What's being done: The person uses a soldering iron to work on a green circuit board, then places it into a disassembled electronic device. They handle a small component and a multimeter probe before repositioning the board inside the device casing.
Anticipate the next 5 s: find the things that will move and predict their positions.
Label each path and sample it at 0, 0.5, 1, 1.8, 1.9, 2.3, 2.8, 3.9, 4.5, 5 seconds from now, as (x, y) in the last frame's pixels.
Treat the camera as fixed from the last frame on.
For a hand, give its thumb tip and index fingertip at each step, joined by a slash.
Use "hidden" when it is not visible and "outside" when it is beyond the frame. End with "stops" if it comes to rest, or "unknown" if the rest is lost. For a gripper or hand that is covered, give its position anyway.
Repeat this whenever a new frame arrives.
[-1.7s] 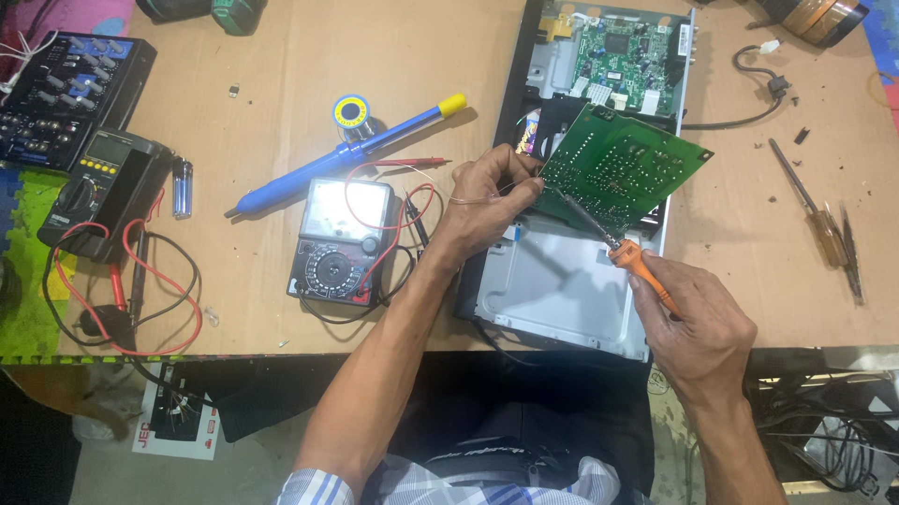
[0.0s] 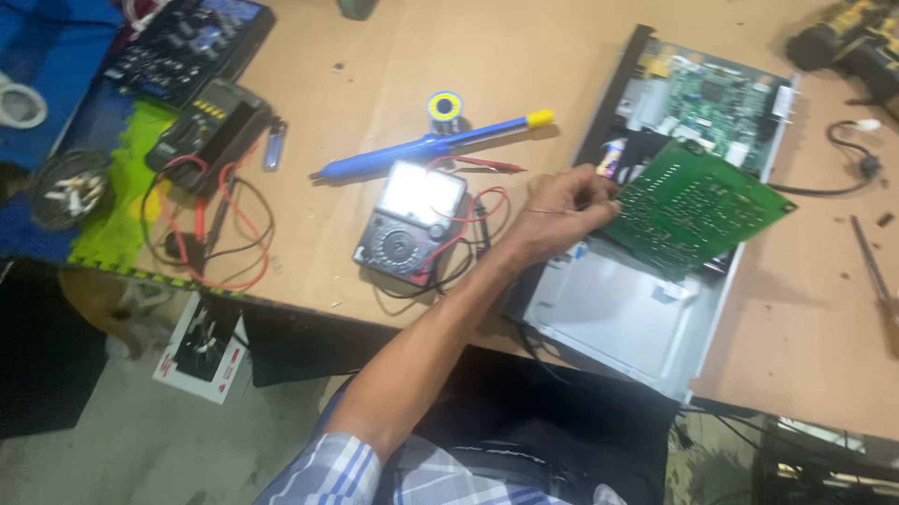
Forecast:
thin solder wire: (531, 210) (533, 214) (482, 253) (460, 290) (460, 290) hidden hidden hidden hidden hidden
small dark capacitor: hidden hidden hidden hidden hidden hidden hidden hidden (674, 303) (675, 327)
left hand: (615, 208)/(603, 203) (607, 208)/(596, 209) (518, 238)/(521, 270) (386, 159)/(406, 144) (389, 153)/(402, 139) (482, 200)/(474, 198) (485, 260)/(510, 241) (499, 236)/(509, 219) (683, 315)/(694, 290) (683, 335)/(705, 315)

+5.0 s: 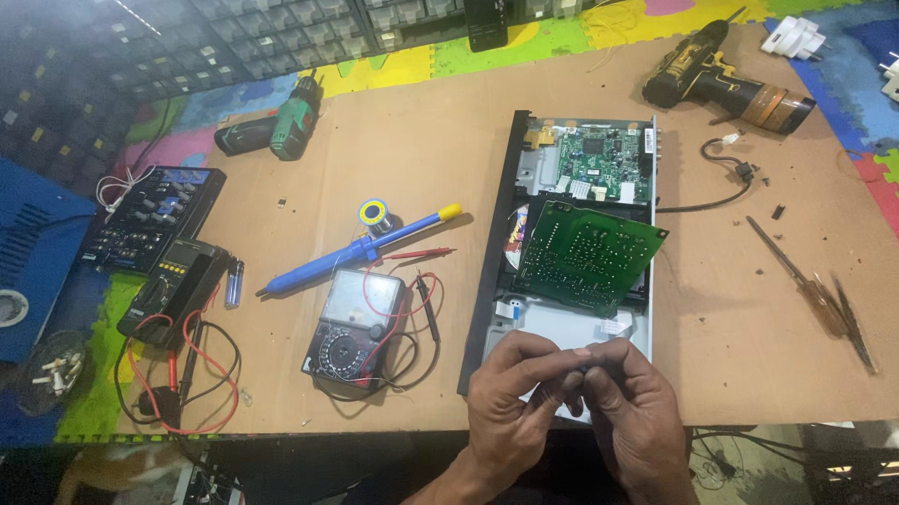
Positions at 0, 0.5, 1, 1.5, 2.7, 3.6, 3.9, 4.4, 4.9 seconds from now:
green and yellow circuit board: (590, 254) (590, 254) (590, 254) (590, 254) (590, 254) (590, 254) (592, 254) (590, 274) (581, 339)
small dark capacitor: (580, 369) (578, 363) (571, 380) (571, 388) (557, 388) (679, 302) (665, 240) (661, 259) (655, 344)
left hand: (579, 376)/(585, 355) (567, 372)/(570, 363) (568, 397)/(559, 371) (561, 397)/(561, 387) (543, 393)/(539, 392) (514, 313)/(520, 304) (516, 268)/(521, 249) (509, 290)/(518, 274) (509, 330)/(514, 315)
right hand: (592, 373)/(581, 365) (585, 373)/(571, 346) (581, 387)/(583, 378) (582, 399)/(581, 385) (562, 400)/(564, 388) (672, 307)/(680, 300) (671, 243)/(679, 239) (665, 262)/(674, 261) (664, 349)/(666, 339)

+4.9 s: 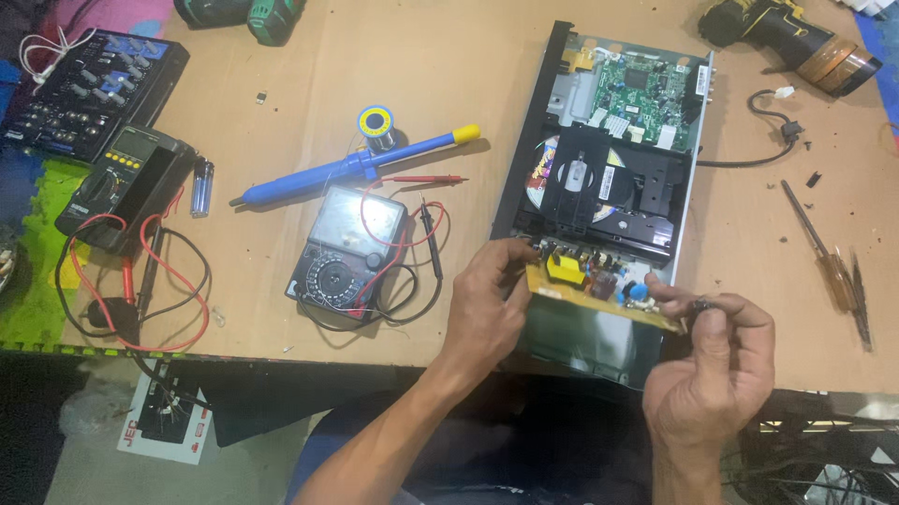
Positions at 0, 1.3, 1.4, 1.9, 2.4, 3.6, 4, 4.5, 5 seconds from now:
green and yellow circuit board: (601, 292) (545, 300) (542, 300) (532, 296) (530, 294) (578, 286) (593, 289) (591, 290) (586, 277)
small dark capacitor: (701, 306) (522, 262) (521, 262) (522, 266) (528, 261) (651, 310) (675, 315) (675, 321) (659, 323)
left hand: (530, 275)/(537, 259) (518, 335)/(491, 271) (514, 337)/(488, 271) (509, 337)/(476, 266) (508, 338)/(478, 267) (541, 321)/(501, 266) (552, 320)/(515, 266) (553, 320)/(518, 267) (539, 314)/(517, 265)
right hand: (712, 313)/(711, 302) (535, 268)/(529, 254) (532, 268)/(530, 252) (531, 271)/(528, 259) (540, 261)/(539, 254) (653, 320)/(661, 307) (681, 322)/(682, 314) (681, 328)/(685, 321) (667, 332)/(670, 326)

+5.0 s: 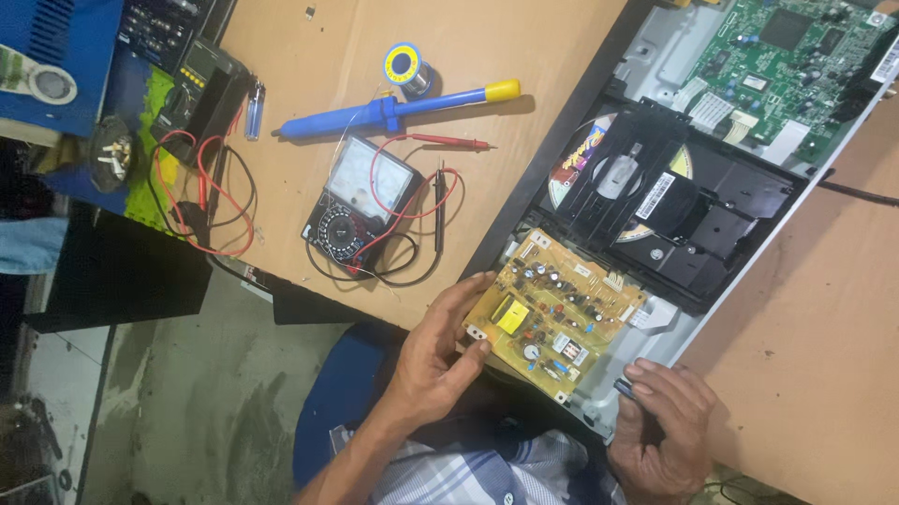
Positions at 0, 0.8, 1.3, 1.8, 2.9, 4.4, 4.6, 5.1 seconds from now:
green and yellow circuit board: (552, 316) (488, 299) (463, 288) (460, 282) (495, 307) (574, 244) stops
small dark capacitor: (625, 387) (482, 273) (471, 267) (464, 264) hidden hidden hidden hidden
left hand: (484, 341)/(481, 281) (445, 340)/(452, 274) (436, 336)/(437, 271) (437, 334)/(437, 264) (433, 318)/(451, 270) (518, 218)/(538, 197) stops
right hand: (626, 402)/(637, 394) (487, 283)/(492, 276) (478, 272)/(474, 273) (466, 263)/(469, 270) (489, 363)/(496, 327) (586, 223)/(614, 182) (589, 231)/(628, 181) (595, 230)/(626, 185)

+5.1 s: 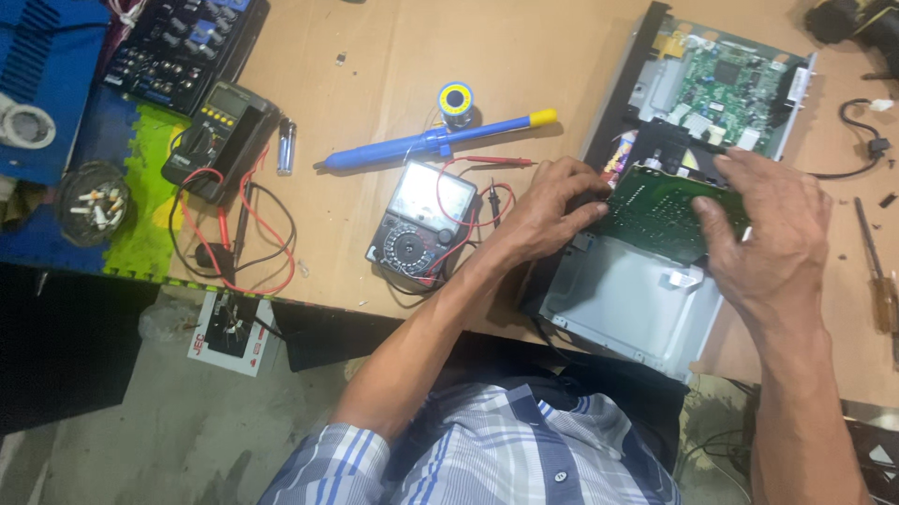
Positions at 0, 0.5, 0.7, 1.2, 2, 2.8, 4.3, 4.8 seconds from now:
thin solder wire: hidden hidden hidden hidden (473, 231) (568, 211) stops
left hand: (603, 208)/(611, 191) (602, 213)/(611, 191) (598, 215)/(612, 183) (398, 247)/(401, 226) (507, 228)/(513, 209) (604, 206)/(602, 209) (605, 214)/(603, 210) (606, 214)/(603, 211)
right hand: (698, 198)/(720, 163) (704, 192)/(714, 173) (706, 192)/(714, 173) (708, 192)/(719, 170) (723, 194)/(729, 175) (732, 189)/(733, 176) unknown

